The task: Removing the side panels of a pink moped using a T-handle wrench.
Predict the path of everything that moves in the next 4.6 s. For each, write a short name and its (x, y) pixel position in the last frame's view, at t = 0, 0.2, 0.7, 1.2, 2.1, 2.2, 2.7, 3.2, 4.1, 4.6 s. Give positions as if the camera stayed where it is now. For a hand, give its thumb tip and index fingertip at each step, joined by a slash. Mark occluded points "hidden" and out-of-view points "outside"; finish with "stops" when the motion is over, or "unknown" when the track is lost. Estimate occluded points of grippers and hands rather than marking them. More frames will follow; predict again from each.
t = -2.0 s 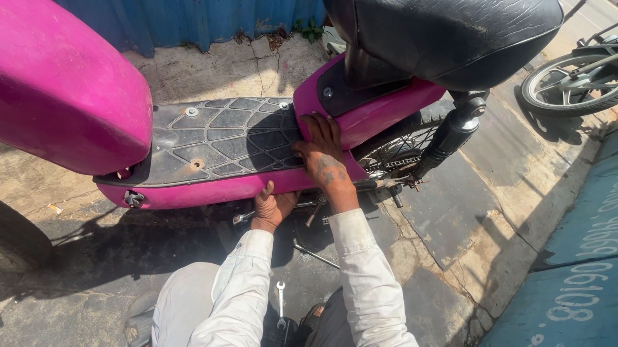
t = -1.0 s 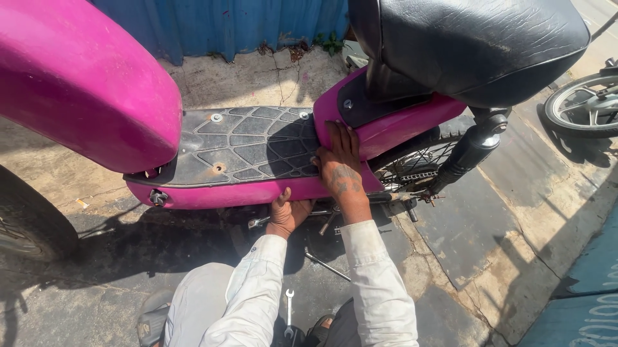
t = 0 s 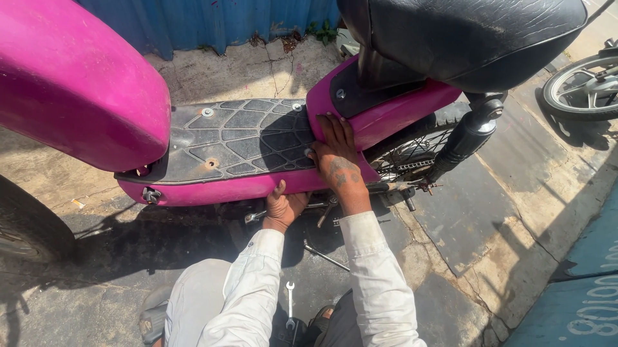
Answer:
silver bolt with washer: (309, 152) (310, 151) (309, 152) (310, 152) (301, 154) (303, 153) (291, 193) (280, 220) (255, 234) hidden
left hand: (282, 182)/(296, 166) (282, 180)/(295, 164) (279, 180)/(295, 165) (279, 178)/(296, 166) (289, 173)/(287, 168) (286, 174)/(285, 171) (275, 187)/(291, 191) (276, 227)/(283, 223) (239, 213)/(268, 217) (246, 209)/(261, 214)
right hand: (307, 157)/(313, 153) (310, 157)/(310, 154) (309, 156)/(310, 152) (308, 151)/(313, 149) (310, 160)/(301, 151) (309, 161)/(300, 151) (294, 198)/(287, 185) (282, 227)/(278, 210) (259, 241)/(256, 226) (258, 247)/(257, 224)

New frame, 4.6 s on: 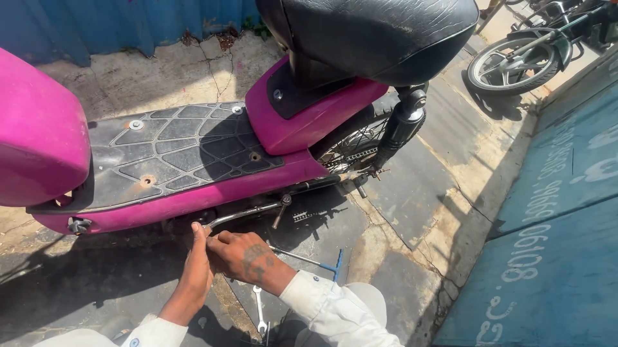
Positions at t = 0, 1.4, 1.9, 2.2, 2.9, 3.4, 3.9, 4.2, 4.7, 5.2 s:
pink side panel: (188, 202) (188, 202) (188, 202) (188, 202) (188, 202) (188, 202) (188, 202) (189, 207) (195, 206) (202, 207)
silver bolt with washer: hidden (221, 226) (220, 228) (222, 225) (238, 230) (235, 238) hidden hidden hidden hidden
left hand: (192, 227)/(212, 228) (215, 231)/(215, 217) (214, 233)/(216, 218) (214, 233)/(215, 218) (228, 238)/(231, 226) (229, 246)/(229, 235) (52, 209)/(51, 210) (13, 196)/(21, 197) (11, 199)/(45, 198) (29, 201)/(51, 212)
right hand: (210, 264)/(206, 240) (224, 235)/(221, 218) (230, 235)/(219, 218) (232, 223)/(226, 221) (244, 210)/(242, 240) (235, 218)/(239, 244) (229, 224)/(242, 243) (296, 163)/(310, 151) (291, 163)/(298, 157) (296, 160)/(300, 157)

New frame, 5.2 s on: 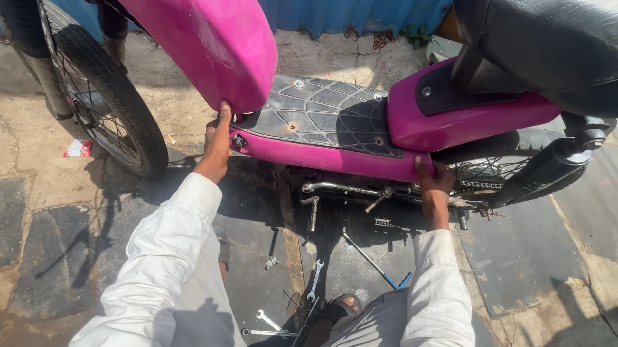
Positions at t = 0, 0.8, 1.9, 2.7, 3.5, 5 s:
pink side panel: (328, 160) (311, 189) (229, 225) (165, 194) stops
left hand: (224, 106)/(224, 123) (224, 143)/(196, 166) (271, 155)/(259, 151) (287, 143)/(289, 150) (298, 134)/(305, 142) (291, 130)/(301, 121)
right hand: (417, 158)/(421, 159) (409, 198)/(416, 213) (275, 233)/(278, 243) (267, 277)/(262, 271) (268, 272)/(269, 263) (382, 153)/(384, 149)

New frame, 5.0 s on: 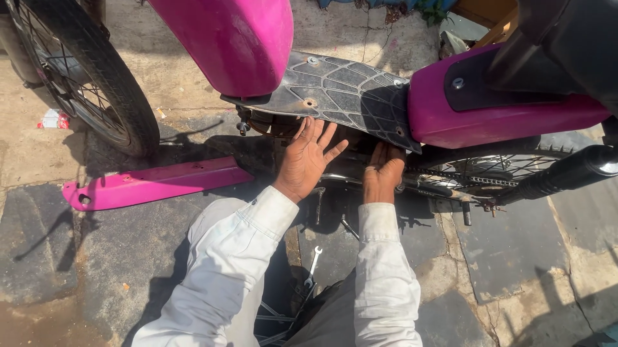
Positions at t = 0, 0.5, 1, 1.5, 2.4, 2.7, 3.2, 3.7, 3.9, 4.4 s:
left hand: (308, 122)/(314, 106) (301, 124)/(314, 108) (296, 129)/(312, 111) (289, 129)/(311, 113) (331, 140)/(331, 136) (336, 148)/(336, 153) (347, 165)/(348, 166) (348, 159)/(348, 163) (345, 155)/(344, 159) (356, 161)/(355, 165)
right hand: (395, 144)/(397, 139) (395, 149)/(396, 142) (397, 147)/(400, 141) (394, 144)/(398, 140) (386, 142)/(398, 138) (385, 142)/(397, 135) (374, 144)/(373, 149) (397, 80)/(396, 80) (390, 86)/(400, 83) (394, 84)/(401, 79)

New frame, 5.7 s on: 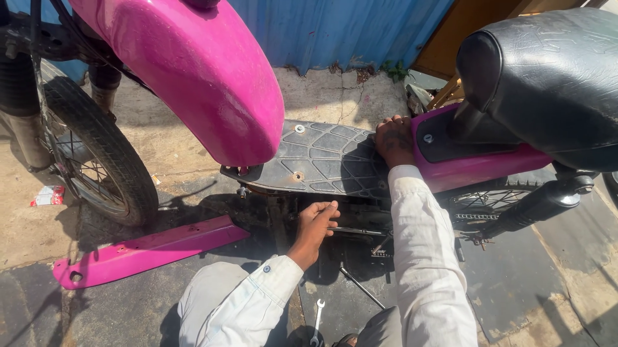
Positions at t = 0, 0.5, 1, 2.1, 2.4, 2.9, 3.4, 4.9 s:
pink side panel: (152, 251) (152, 251) (152, 251) (152, 251) (152, 251) (152, 251) (150, 253) (122, 269)
left hand: (335, 204)/(336, 208) (336, 203)/(336, 207) (338, 205)/(338, 209) (296, 300)/(306, 302) (286, 310)/(279, 309) (352, 245)/(345, 244) (377, 239)/(381, 247) (314, 221)/(325, 212)
right hand: (374, 139)/(382, 132) (381, 138)/(380, 135) (369, 136)/(367, 134) (308, 318)/(292, 287) (309, 332)/(288, 306) (241, 267)/(243, 248) (231, 243)/(239, 214) (224, 258)/(219, 245)

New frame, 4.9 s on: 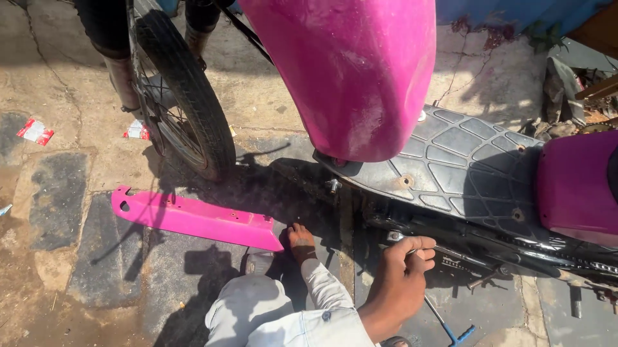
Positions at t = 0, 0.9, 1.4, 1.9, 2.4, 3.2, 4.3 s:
silver bolt with washer: hidden (452, 283) (464, 296) (460, 291) (454, 286) (461, 297) (451, 289)
left hand: (421, 255)/(435, 246) (452, 291)/(450, 271) (463, 305)/(469, 287) (460, 301)/(465, 285) (454, 293)/(453, 274) (461, 303)/(464, 288) (452, 294)/(454, 280)
right hand: (286, 234)/(284, 219) (479, 319)/(486, 306) (466, 311)/(465, 293) (461, 305)/(465, 289) (464, 306)/(465, 288) (460, 306)/(456, 292) (474, 300)/(444, 305)

